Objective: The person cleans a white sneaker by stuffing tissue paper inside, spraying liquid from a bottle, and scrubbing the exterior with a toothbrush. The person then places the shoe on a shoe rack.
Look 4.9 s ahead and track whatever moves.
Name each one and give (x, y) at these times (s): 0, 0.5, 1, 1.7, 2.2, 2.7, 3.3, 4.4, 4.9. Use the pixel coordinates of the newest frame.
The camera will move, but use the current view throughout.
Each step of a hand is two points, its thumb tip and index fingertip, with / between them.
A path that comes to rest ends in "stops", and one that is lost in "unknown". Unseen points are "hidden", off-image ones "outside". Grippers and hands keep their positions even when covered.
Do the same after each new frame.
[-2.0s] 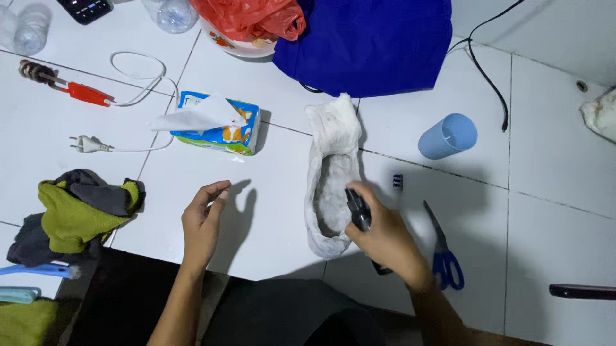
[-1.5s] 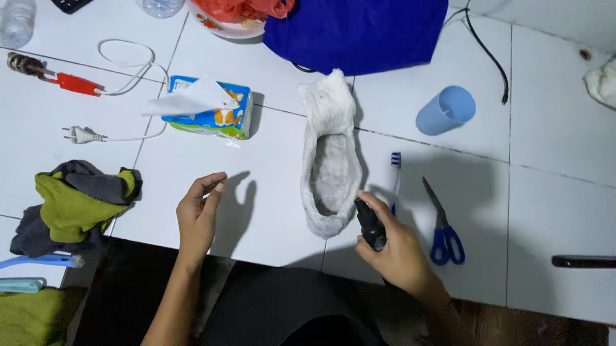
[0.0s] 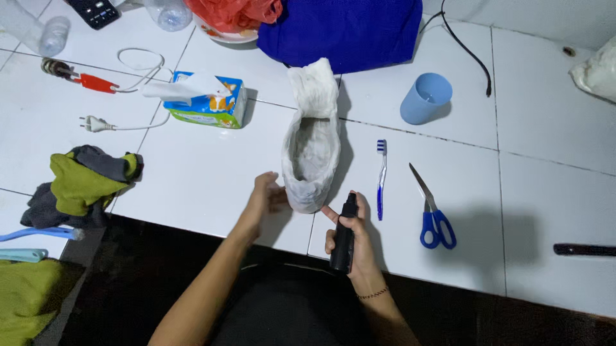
white tissue-covered sneaker: (312, 140) (305, 128) (306, 131) (304, 130) (289, 131) (297, 129) (293, 120) (350, 96) (340, 85)
black spray bottle: (344, 235) (344, 217) (338, 79) (348, 97) (356, 138) (367, 127) (347, 190) (394, 95) (366, 147)
left hand: (276, 177)/(277, 180) (285, 168)/(310, 163) (285, 171)/(310, 168) (282, 169)/(304, 167) (273, 171)/(296, 172) (275, 171)/(303, 171) (275, 166)/(302, 165) (310, 145)/(318, 123) (302, 135)/(309, 113)
right hand: (342, 224)/(352, 198) (333, 207)/(346, 176) (327, 85)/(318, 53) (340, 109)/(329, 75) (343, 137)/(357, 97) (354, 127)/(360, 87) (331, 194)/(342, 155) (384, 114)/(373, 61) (364, 160)/(348, 123)

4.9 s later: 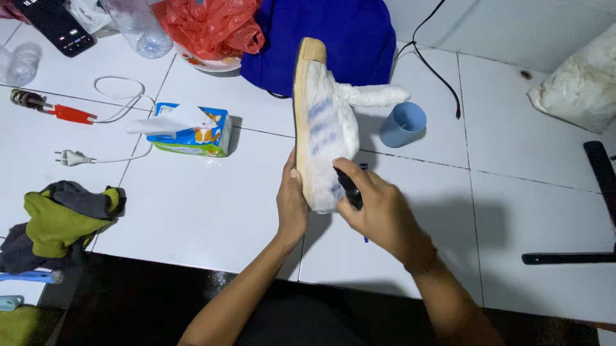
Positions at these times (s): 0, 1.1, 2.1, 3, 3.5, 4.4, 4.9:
white tissue-covered sneaker: (324, 130) (316, 150) (317, 157) (325, 152) (329, 153) (305, 170) (314, 145)
black spray bottle: (351, 190) (403, 193) (381, 233) (352, 251) (363, 241) (369, 91) (364, 96)
left hand: (291, 178)/(296, 153) (280, 191)/(294, 185) (277, 200)/(298, 197) (310, 198)/(326, 193) (320, 199)/(325, 193) (298, 223)/(297, 218) (299, 198)/(311, 189)
right hand: (350, 201)/(334, 169) (390, 202)/(418, 163) (372, 236)/(360, 181) (349, 252)/(363, 238) (361, 241)/(377, 227) (354, 96)/(399, 65) (314, 234)/(354, 197)

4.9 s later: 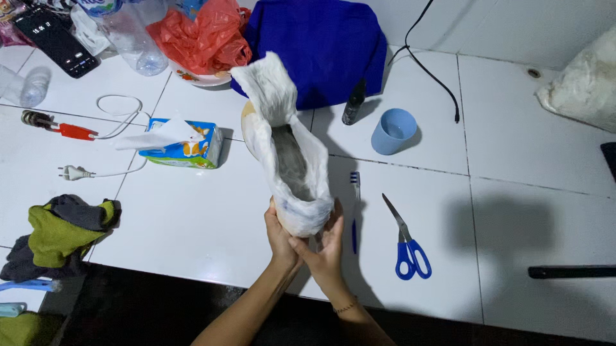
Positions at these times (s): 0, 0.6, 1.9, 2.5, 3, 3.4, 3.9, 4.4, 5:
white tissue-covered sneaker: (287, 154) (305, 91) (288, 183) (299, 185) (302, 179) stops
white tissue sheet: (162, 136) (162, 136) (162, 136) (162, 136) (162, 136) (155, 134) (133, 97) (173, 128) (197, 255)
left hand: (279, 207)/(291, 198) (292, 177)/(285, 134) (268, 257)/(258, 236) (279, 253)/(275, 233) (122, 168)/(98, 162) (137, 145)/(134, 147) (128, 137)/(106, 95) (128, 131)/(128, 128) (133, 249)/(128, 220)
right hand: (293, 243)/(337, 205) (327, 215)/(343, 174) (306, 147)/(300, 150) (362, 146)/(352, 156) (331, 188)/(323, 187) (174, 128)/(184, 118) (168, 92)/(169, 88) (215, 106)/(218, 101) (259, 277)/(265, 256)

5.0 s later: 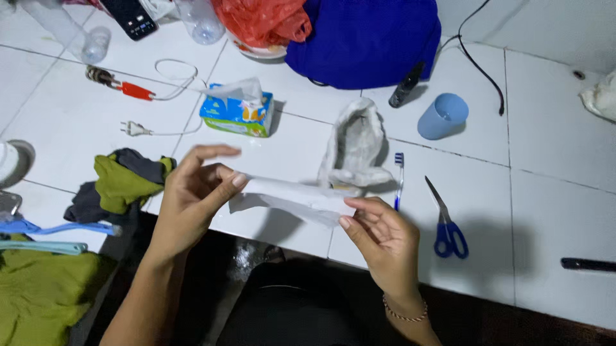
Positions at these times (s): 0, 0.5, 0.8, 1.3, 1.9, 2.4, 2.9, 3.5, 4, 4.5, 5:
white tissue sheet: (292, 199) (332, 252) (335, 255) (340, 204) (331, 197) (333, 197) (345, 201) stops
blue and white toothbrush: (398, 185) (398, 185) (398, 185) (398, 185) (398, 185) (398, 185) (398, 185) (400, 188) (469, 123) (487, 124) (377, 206)
left hand: (243, 185)/(239, 158) (295, 259)/(299, 252) (307, 236)/(309, 232) (317, 189)/(317, 185) (317, 189)/(317, 183) (323, 196)/(321, 189) (335, 210)/(323, 186) (329, 223)/(316, 189) (346, 196)/(346, 173) (342, 154)/(339, 141) (341, 152)/(334, 135)
right hand: (343, 227)/(349, 207) (370, 279)/(370, 271) (372, 249)/(370, 242) (373, 198)/(374, 193) (335, 208)/(341, 194) (340, 204)/(347, 192) (366, 218)/(382, 199) (394, 207)/(405, 204) (472, 143)/(476, 138) (502, 143)/(501, 133) (393, 218)/(392, 211)

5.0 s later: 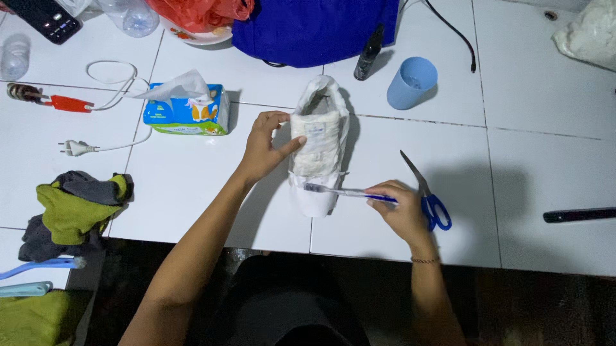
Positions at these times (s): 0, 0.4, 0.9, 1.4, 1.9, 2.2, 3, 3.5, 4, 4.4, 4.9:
white tissue-covered sneaker: (319, 146) (319, 146) (319, 146) (319, 146) (319, 146) (319, 146) (319, 146) (319, 146) (318, 135) (311, 134) (306, 129)
white tissue sheet: (314, 196) (314, 196) (314, 196) (314, 196) (314, 196) (314, 196) (314, 196) (314, 196) (316, 179) (306, 175) (299, 167)
blue and white toothbrush: (351, 192) (351, 186) (353, 189) (339, 193) (299, 188) (297, 192) (301, 210) (359, 216) (367, 200) (448, 121) (423, 78)
left hand: (303, 142)/(294, 123) (289, 143)/(281, 128) (281, 168)/(292, 173) (271, 166)/(286, 168) (227, 175)/(242, 172) (218, 177)/(235, 175) (251, 187)/(269, 185) (265, 162)/(278, 172) (279, 160)/(309, 160) (283, 162)/(303, 161) (275, 156)/(296, 156)
right hand: (369, 203)/(367, 196) (370, 200)/(367, 193) (376, 197)/(370, 190) (360, 207)/(356, 197) (329, 210)/(324, 198) (331, 216)/(327, 204) (333, 238)/(334, 223) (350, 224)/(340, 230) (356, 215)/(345, 219) (448, 137)/(459, 138) (437, 89)/(437, 93)

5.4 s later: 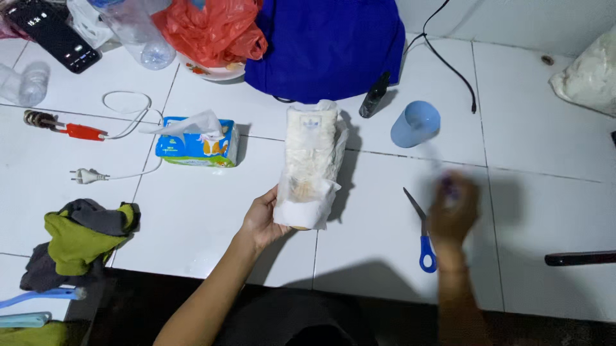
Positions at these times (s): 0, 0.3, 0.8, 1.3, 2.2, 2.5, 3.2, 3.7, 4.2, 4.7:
white tissue-covered sneaker: (311, 165) (310, 164) (308, 162) (309, 159) (309, 157) (310, 157) (316, 158) (321, 156) (326, 152) (333, 150)
white tissue sheet: (303, 202) (304, 202) (302, 199) (305, 199) (306, 197) (307, 195) (311, 196) (315, 193) (321, 188) (327, 187)
blue and white toothbrush: (438, 165) (347, 206) (363, 203) (341, 211) (352, 219) (340, 227) (450, 146) (429, 121) (402, 182) (366, 189)
left hand: (282, 185)/(303, 189) (283, 187)/(302, 190) (281, 188)/(299, 191) (282, 190)/(297, 188) (284, 190)/(301, 187) (286, 190)/(302, 186) (288, 188)/(305, 187) (289, 182)/(309, 185) (293, 180)/(313, 179) (298, 177)/(318, 176)
right hand: (444, 184)/(448, 179) (367, 224)/(366, 216) (371, 227)/(374, 218) (342, 249)/(339, 240) (353, 253)/(353, 244) (340, 259)/(340, 248) (464, 170)/(466, 169) (446, 128)/(443, 128) (430, 203)/(425, 191) (399, 202)/(389, 189)

